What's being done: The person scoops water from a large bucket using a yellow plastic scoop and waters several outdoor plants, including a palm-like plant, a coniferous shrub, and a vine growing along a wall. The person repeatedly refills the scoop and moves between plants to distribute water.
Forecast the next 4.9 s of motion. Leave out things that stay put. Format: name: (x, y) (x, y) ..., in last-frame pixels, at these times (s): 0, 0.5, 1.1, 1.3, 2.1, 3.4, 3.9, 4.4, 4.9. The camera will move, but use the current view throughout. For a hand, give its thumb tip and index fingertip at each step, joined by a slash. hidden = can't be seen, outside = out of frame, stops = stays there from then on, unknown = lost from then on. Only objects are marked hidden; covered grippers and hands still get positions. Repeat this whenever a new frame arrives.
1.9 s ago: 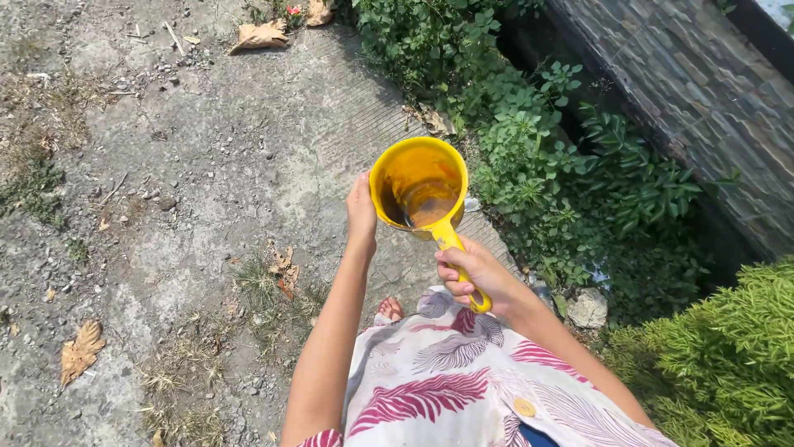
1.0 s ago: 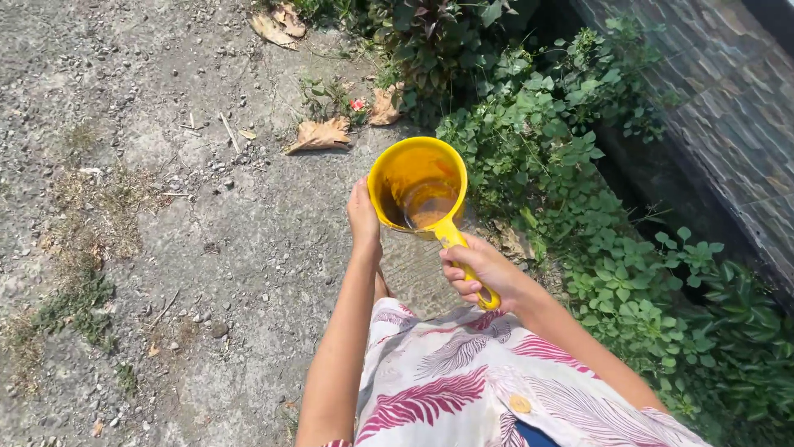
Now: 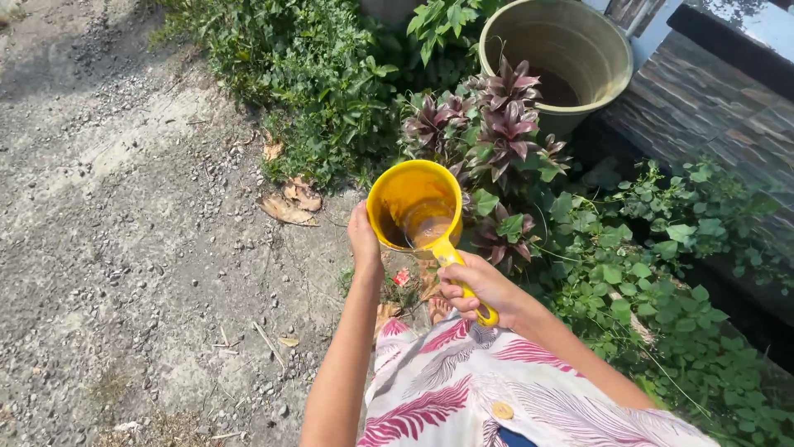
yellow plastic scoop: (421, 219) (426, 84) (437, 22) (466, 22) (556, 91) (526, 50) (528, 12) (451, 71) (389, 192)
left hand: (363, 206)/(375, 202) (389, 65)/(401, 69) (416, 40)/(421, 49) (428, 54)/(431, 59) (490, 75)/(479, 72) (482, 71)/(472, 64) (493, 72)/(486, 77) (443, 75)/(445, 81) (442, 168)/(444, 193)
right hand: (439, 272)/(435, 268) (415, 117)/(415, 118) (411, 52)/(415, 56) (439, 43)/(443, 49) (532, 103)/(543, 109) (507, 62)/(509, 72) (498, 31)/(501, 40) (406, 79)/(414, 89) (336, 182)/(347, 195)

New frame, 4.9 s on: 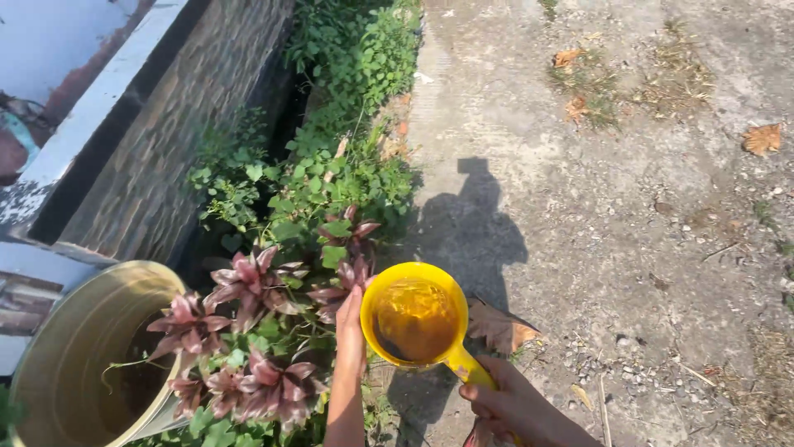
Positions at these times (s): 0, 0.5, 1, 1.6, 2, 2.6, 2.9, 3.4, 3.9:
yellow plastic scoop: (419, 323) (617, 219) (666, 78) outside outside outside outside outside outside
left hand: (359, 287)/(377, 277) (555, 188)/(559, 179) (619, 49)/(624, 47) outside outside outside outside outside outside
right hand: (459, 387)/(457, 372) (649, 280)/(661, 284) (688, 132)/(698, 134) outside outside outside outside outside outside

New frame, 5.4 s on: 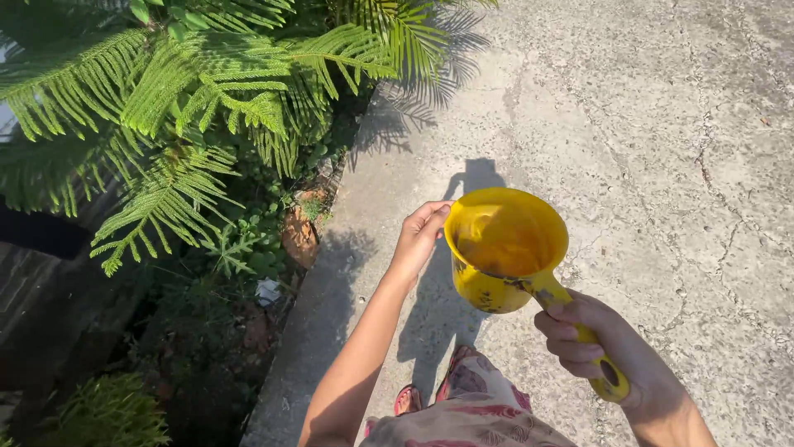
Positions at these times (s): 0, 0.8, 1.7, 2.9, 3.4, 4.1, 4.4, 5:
yellow plastic scoop: (509, 252) outside outside outside outside outside outside outside
left hand: (445, 209)/(458, 207) outside outside outside outside outside outside outside
right hand: (550, 312)/(553, 308) outside outside outside outside outside outside outside

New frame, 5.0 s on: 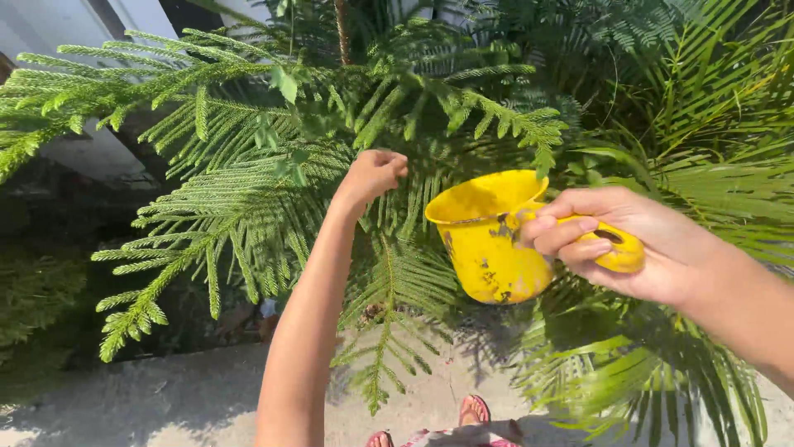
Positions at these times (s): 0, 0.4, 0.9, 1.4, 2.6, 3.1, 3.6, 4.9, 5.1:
yellow plastic scoop: (496, 236) (390, 214) (379, 91) (395, 61) (408, 42) (405, 36) (446, 41) (437, 27) (411, 59)
left hand: (402, 163)/(410, 165) (331, 169)/(335, 167) (295, 132)/(299, 127) (294, 79)/(298, 72) (315, 32)/(322, 32) (296, 33)/(300, 27) (301, 38)/(304, 32) (266, 59)/(271, 50) (255, 72)/(261, 65)
right hand: (551, 220)/(553, 214) (410, 153)/(416, 144) (398, 37)/(392, 35) (410, 16)/(409, 15) (453, 34)/(436, 40) (393, 21)/(402, 40) (442, 67)/(432, 53) (424, 87)/(431, 83) (411, 101)/(421, 90)

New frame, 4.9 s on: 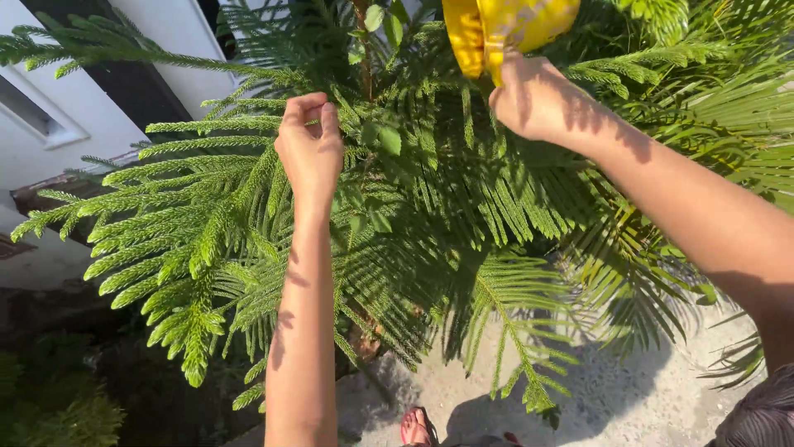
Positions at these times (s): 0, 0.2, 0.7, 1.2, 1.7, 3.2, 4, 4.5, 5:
yellow plastic scoop: (506, 25) (521, 69) (608, 253) (516, 445) outside outside outside hidden hidden
left hand: (325, 109)/(324, 97) (342, 131)/(342, 120) (426, 291)/(421, 274) outside outside outside outside unknown
right hand: (504, 92)/(505, 85) (536, 115)/(528, 99) (665, 282)/(628, 254) outside outside outside outside unknown

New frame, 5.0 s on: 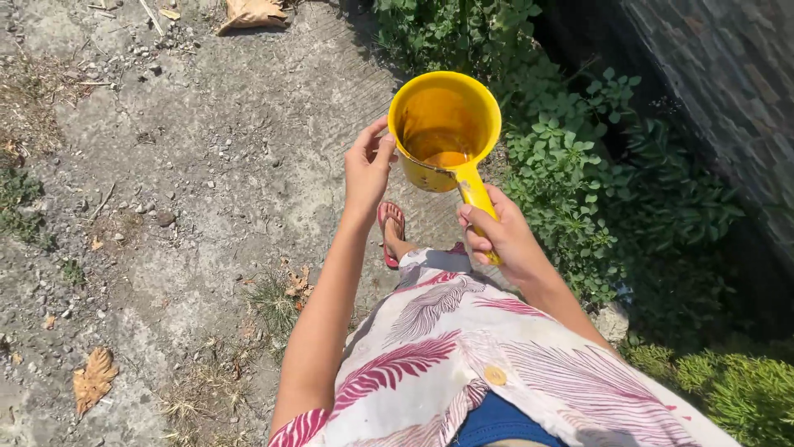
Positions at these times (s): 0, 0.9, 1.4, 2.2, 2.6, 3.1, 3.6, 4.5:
yellow plastic scoop: (445, 137) outside outside outside outside outside outside outside
left hand: (392, 138)/(388, 119) outside outside outside outside outside outside outside
right hand: (462, 211)/(462, 196) outside outside outside outside outside outside outside

